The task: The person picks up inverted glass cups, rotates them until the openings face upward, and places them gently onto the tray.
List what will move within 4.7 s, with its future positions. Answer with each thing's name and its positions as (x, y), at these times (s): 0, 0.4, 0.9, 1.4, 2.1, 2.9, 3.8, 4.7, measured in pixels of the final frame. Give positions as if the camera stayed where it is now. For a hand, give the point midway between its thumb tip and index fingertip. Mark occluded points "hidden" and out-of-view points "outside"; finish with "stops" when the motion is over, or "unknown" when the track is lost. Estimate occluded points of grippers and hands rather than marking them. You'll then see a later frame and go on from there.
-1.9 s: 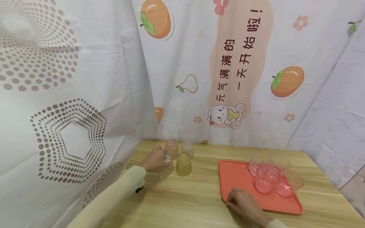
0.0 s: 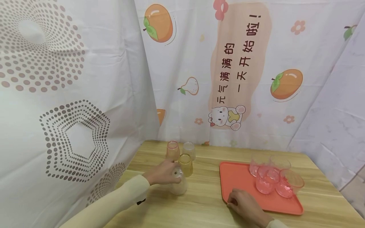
clear glass cup: (178, 182) (183, 184) (191, 186) (198, 187) (207, 187) (220, 185) (222, 184) (223, 180)
left hand: (179, 176) (184, 177) (191, 180) (198, 181) (206, 181) (213, 177) (214, 182) (212, 197)
right hand: (228, 208) (228, 208) (228, 208) (228, 208) (228, 208) (227, 199) (230, 192) (232, 188)

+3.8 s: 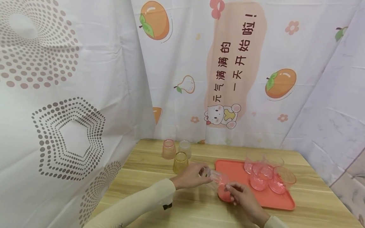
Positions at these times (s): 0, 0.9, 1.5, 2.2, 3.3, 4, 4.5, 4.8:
clear glass cup: (217, 181) (219, 178) (226, 174) (230, 172) (233, 165) (233, 163) stops
left hand: (209, 179) (208, 194) (211, 194) (213, 196) stops
right hand: (226, 189) (227, 185) (234, 183) (238, 180) (238, 171) (236, 167) stops

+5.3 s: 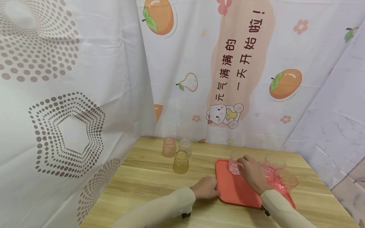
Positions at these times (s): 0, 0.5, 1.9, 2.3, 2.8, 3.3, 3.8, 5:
left hand: (216, 196) (216, 196) (216, 196) (208, 182) (193, 162) (186, 156) stops
right hand: (238, 166) (236, 175) (224, 205) stops

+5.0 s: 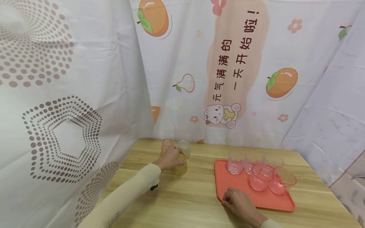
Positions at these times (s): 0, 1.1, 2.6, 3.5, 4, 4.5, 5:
yellow glass cup: (180, 165) (187, 169) (206, 180) (215, 179) (220, 178) (225, 177) (227, 175)
left hand: (182, 159) (188, 163) (203, 173) (206, 183) (207, 196) (213, 199) (215, 198)
right hand: (223, 206) (223, 206) (219, 188) (224, 183) (227, 184) (231, 183) (231, 183)

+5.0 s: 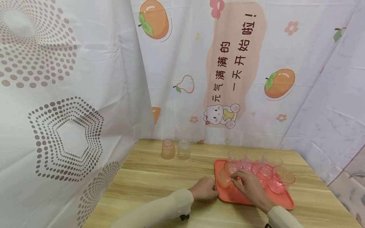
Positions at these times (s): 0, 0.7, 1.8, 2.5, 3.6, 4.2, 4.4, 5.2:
left hand: (215, 197) (215, 196) (215, 197) (216, 197) (216, 197) (215, 196) (213, 195) (184, 163)
right hand: (231, 182) (226, 178) (225, 173) (227, 184) (223, 200) (223, 204) stops

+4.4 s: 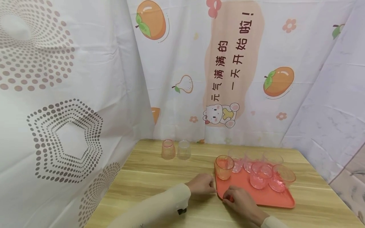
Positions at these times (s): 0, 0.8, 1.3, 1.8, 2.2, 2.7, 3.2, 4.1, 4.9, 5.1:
pink glass cup: (168, 149) (168, 149) (168, 149) (169, 149) (169, 149) (169, 149) (169, 149) (168, 155) (171, 159) (173, 161)
left hand: (213, 194) (184, 163) (171, 149) (166, 146) (167, 146) (167, 145) (166, 144) (166, 153) (171, 155) (173, 157)

